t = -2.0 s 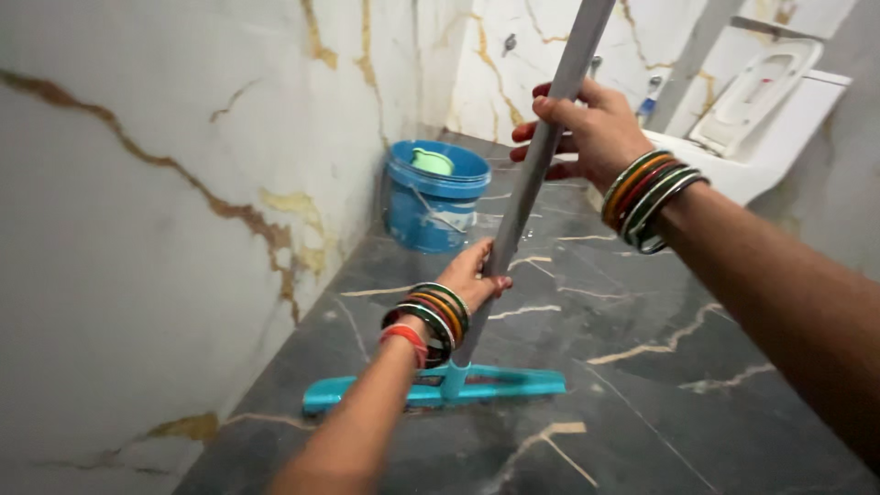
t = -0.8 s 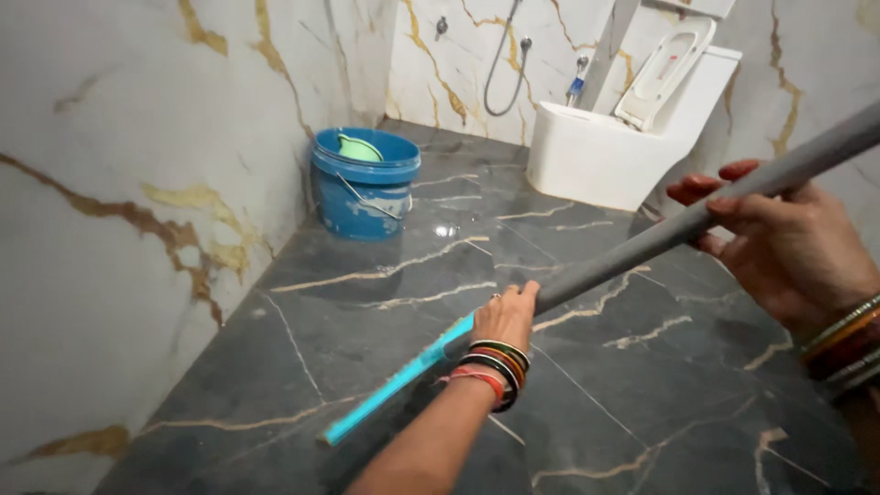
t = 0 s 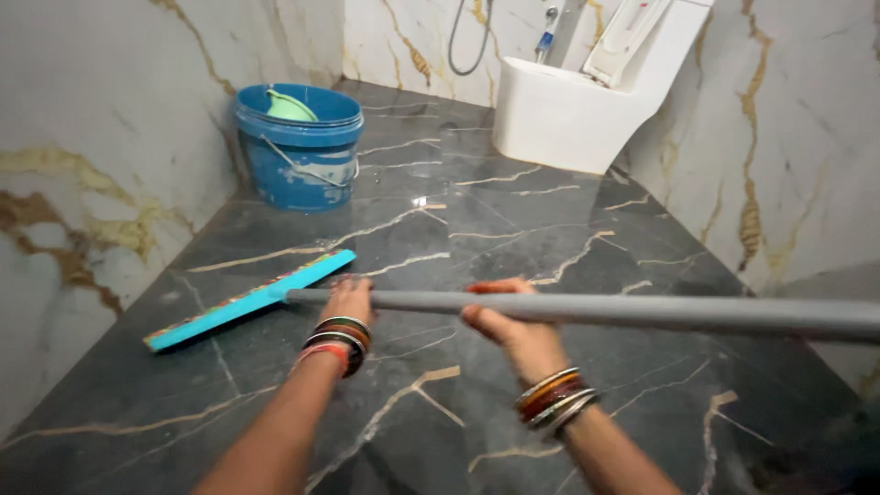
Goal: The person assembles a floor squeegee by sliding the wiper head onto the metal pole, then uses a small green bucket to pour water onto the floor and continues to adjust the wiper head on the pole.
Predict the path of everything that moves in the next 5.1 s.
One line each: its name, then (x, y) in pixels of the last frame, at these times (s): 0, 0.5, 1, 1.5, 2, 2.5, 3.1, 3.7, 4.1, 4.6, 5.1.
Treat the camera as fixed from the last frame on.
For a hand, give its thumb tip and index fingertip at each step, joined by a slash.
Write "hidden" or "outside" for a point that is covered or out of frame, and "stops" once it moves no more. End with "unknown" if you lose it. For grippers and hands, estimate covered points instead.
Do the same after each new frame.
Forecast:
turquoise floor squeegee with gray pole: (406, 300) (479, 283) (429, 278) (510, 282) (511, 266) (490, 273) (547, 250) (469, 260) (452, 276) (432, 268) (388, 283)
left hand: (373, 311)/(369, 284) (438, 299)/(446, 287) (396, 294)/(397, 274) (462, 305)/(468, 287) (480, 290)/(479, 267) (466, 297)/(460, 271) (516, 289)/(513, 264) (439, 266)/(445, 257) (425, 282)/(423, 273) (408, 275)/(411, 266) (378, 299)/(368, 272)
right hand: (469, 310)/(476, 291) (591, 218)/(591, 226) (512, 254)/(507, 254) (613, 227)/(616, 234) (612, 208)/(613, 217) (560, 235)/(563, 241) (623, 167)/(615, 182) (518, 231)/(513, 235) (516, 234)/(510, 243) (483, 236)/(479, 240) (417, 278)/(416, 271)

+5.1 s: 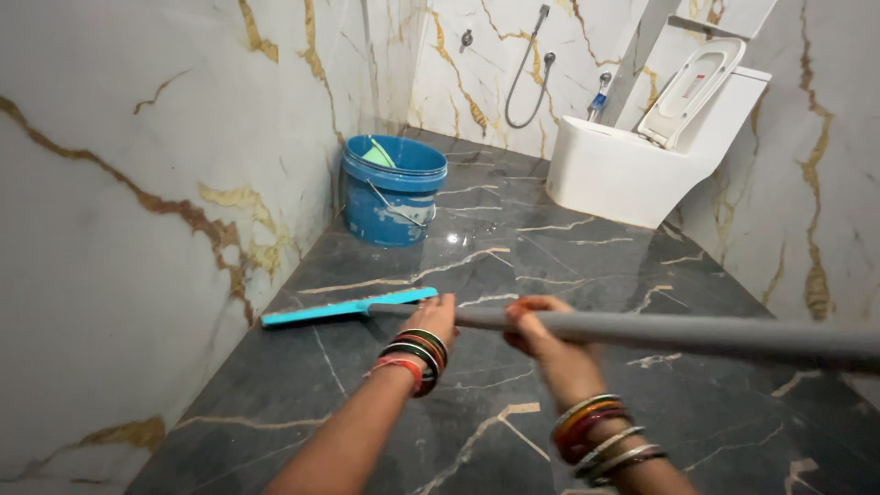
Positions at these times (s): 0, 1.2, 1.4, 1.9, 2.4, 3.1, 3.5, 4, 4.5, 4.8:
turquoise floor squeegee with gray pole: (476, 318) (574, 300) (665, 304) (581, 321) (757, 327) (735, 321) (790, 340) (753, 336) (725, 337) (781, 337)
left hand: (455, 331)/(448, 306) (530, 308)/(537, 294) (612, 322)/(614, 305) (541, 335)/(550, 311) (701, 347)/(700, 325) (698, 336)/(682, 320) (741, 359)/(728, 340) (716, 352)/(699, 333) (686, 354)/(678, 329) (738, 353)/(722, 333)
right hand: (518, 315)/(513, 308) (640, 276)/(629, 280) (759, 247)/(749, 259) (626, 310)/(625, 311) (863, 264)/(859, 276) (817, 286)/(806, 293) outside/(876, 305) (828, 303)/(822, 312) (788, 316)/(781, 322) (859, 306)/(849, 316)

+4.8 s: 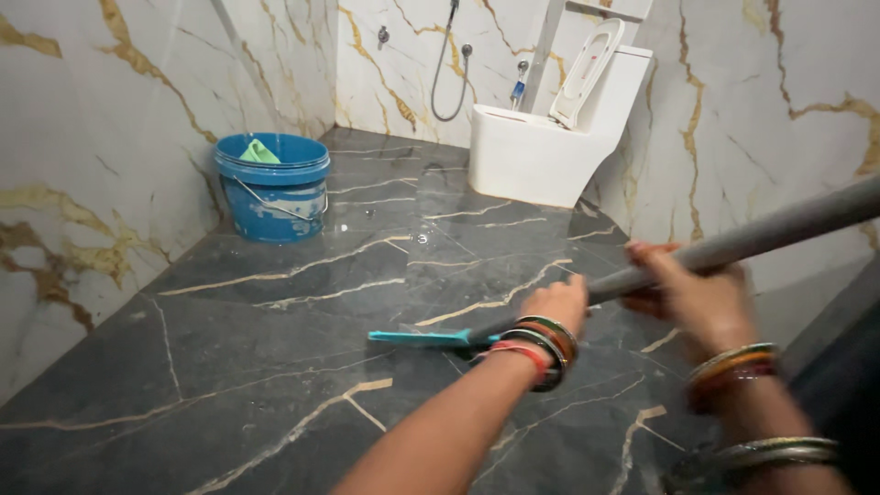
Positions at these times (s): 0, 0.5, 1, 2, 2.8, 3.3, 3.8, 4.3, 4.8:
turquoise floor squeegee with gray pole: (602, 289) (560, 288) (675, 294) (668, 282) (687, 304) (699, 356) (639, 397) (795, 482) (665, 426)
left hand: (582, 309)/(571, 293) (537, 312)/(535, 290) (644, 308)/(640, 302) (643, 298)/(646, 287) (650, 327)/(665, 294) (663, 362)/(676, 342) (607, 381)/(609, 374) (736, 464)/(734, 452) (622, 408)/(624, 400)
right hand: (639, 250)/(640, 261) (583, 264)/(582, 266) (715, 245)/(713, 255) (703, 220)/(705, 234) (757, 254)/(760, 265) (829, 356)/(839, 362) (747, 416)/(751, 423) outside (784, 432)/(770, 435)

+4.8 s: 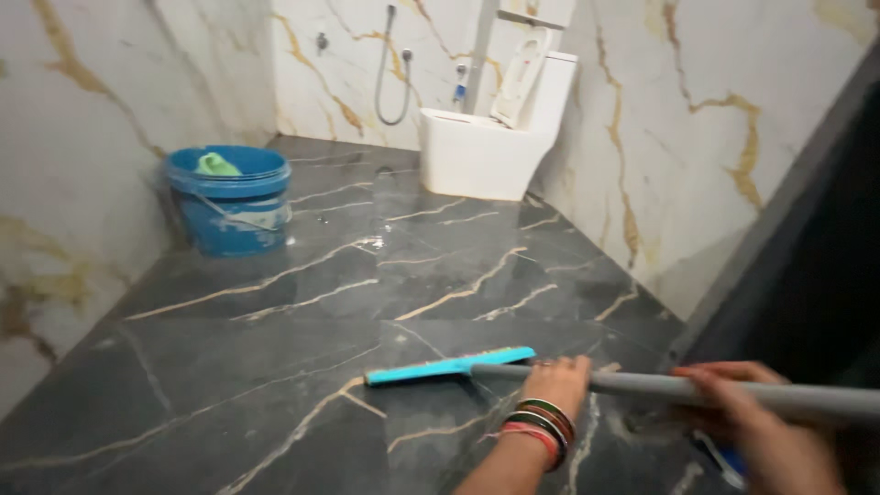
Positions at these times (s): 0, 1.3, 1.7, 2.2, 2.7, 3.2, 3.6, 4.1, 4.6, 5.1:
turquoise floor squeegee with gray pole: (610, 382) (521, 461) (483, 383) (420, 379) (399, 360) (401, 360) (452, 374) (481, 409) (698, 480) (671, 479)
left hand: (574, 375)/(575, 367) (619, 435)/(598, 403) (450, 382)/(452, 369) (382, 400)/(405, 368) (380, 370)/(396, 350) (387, 374)/(407, 344) (436, 389)/(452, 368) (460, 418)/(475, 391) (653, 472)/(649, 456) (626, 471)/(625, 449)
right hand: (699, 368)/(690, 373) (650, 349)/(647, 359) (567, 360)/(561, 372) (492, 335)/(492, 350) (441, 331)/(439, 335) (412, 341)/(419, 344) (509, 341)/(511, 347) (537, 393)/(534, 396) (842, 450)/(833, 453) (789, 462)/(804, 464)

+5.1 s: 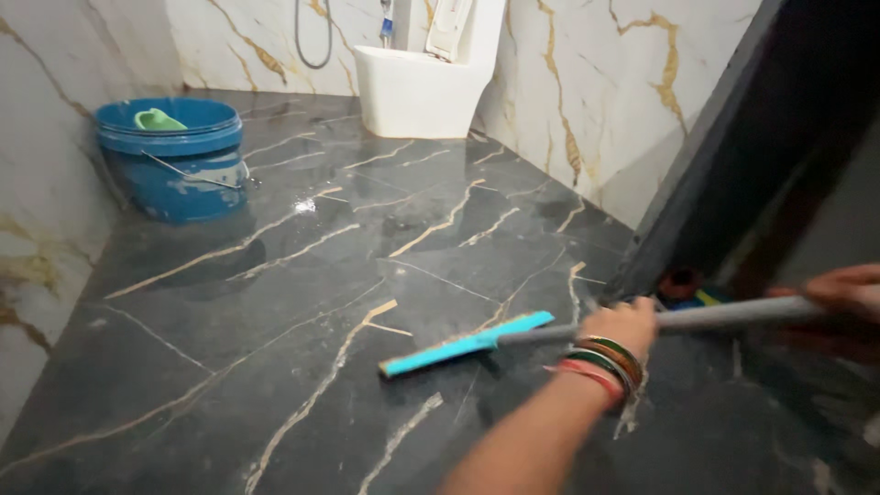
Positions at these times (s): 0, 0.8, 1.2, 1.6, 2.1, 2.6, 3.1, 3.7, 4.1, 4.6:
turquoise floor squeegee with gray pole: (677, 320) (613, 288) (572, 292) (611, 297) (567, 285) (508, 284) (531, 283) (433, 277) (474, 277) (376, 280)
left hand: (638, 326)/(634, 312) (567, 293)/(569, 283) (526, 308)/(533, 289) (570, 314)/(577, 291) (521, 311)/(530, 284) (475, 309)/(481, 282) (491, 318)/(494, 287) (406, 301)/(415, 275) (444, 312)/(446, 282) (353, 300)/(363, 276)
right hand: (769, 279)/(773, 284) (721, 249)/(707, 256) (623, 296)/(619, 258) (666, 277)/(649, 273) (616, 265)/(600, 260) (546, 267)/(535, 262) (580, 247)/(565, 250) (460, 261)/(452, 255) (505, 234)/(495, 242) (385, 269)/(382, 263)

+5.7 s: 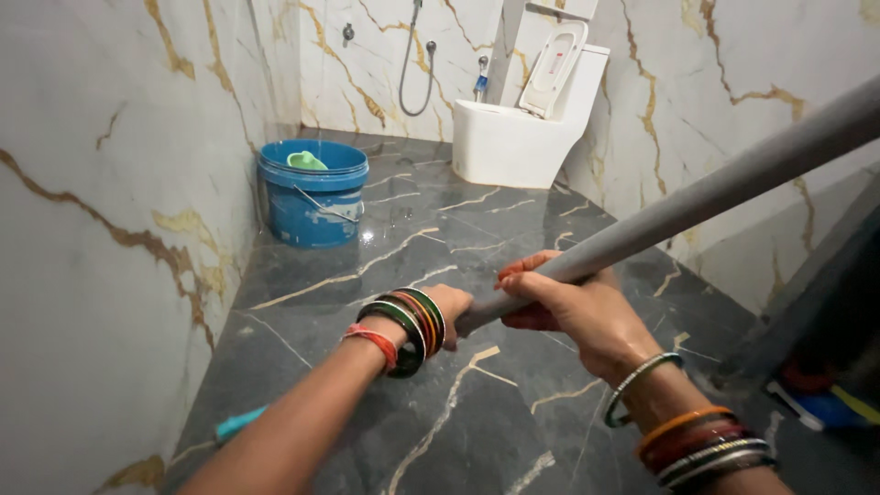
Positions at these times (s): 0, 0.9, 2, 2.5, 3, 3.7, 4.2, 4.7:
turquoise floor squeegee with gray pole: (484, 311) (503, 314) (440, 317) (458, 304) (427, 291) (404, 295) (456, 279) (414, 293)
left hand: (449, 346)/(456, 319) (466, 351)/(480, 325) (417, 342)/(425, 327) (436, 323)/(440, 309) (411, 313)/(411, 293) (385, 320)/(394, 293) (428, 299)/(438, 279) (396, 311)/(402, 288)
right hand: (516, 279)/(508, 279) (537, 286)/(531, 294) (456, 306)/(453, 301) (476, 282)/(474, 280) (442, 276)/(442, 271) (407, 283)/(407, 282) (479, 255)/(476, 252) (432, 283)/(428, 280)

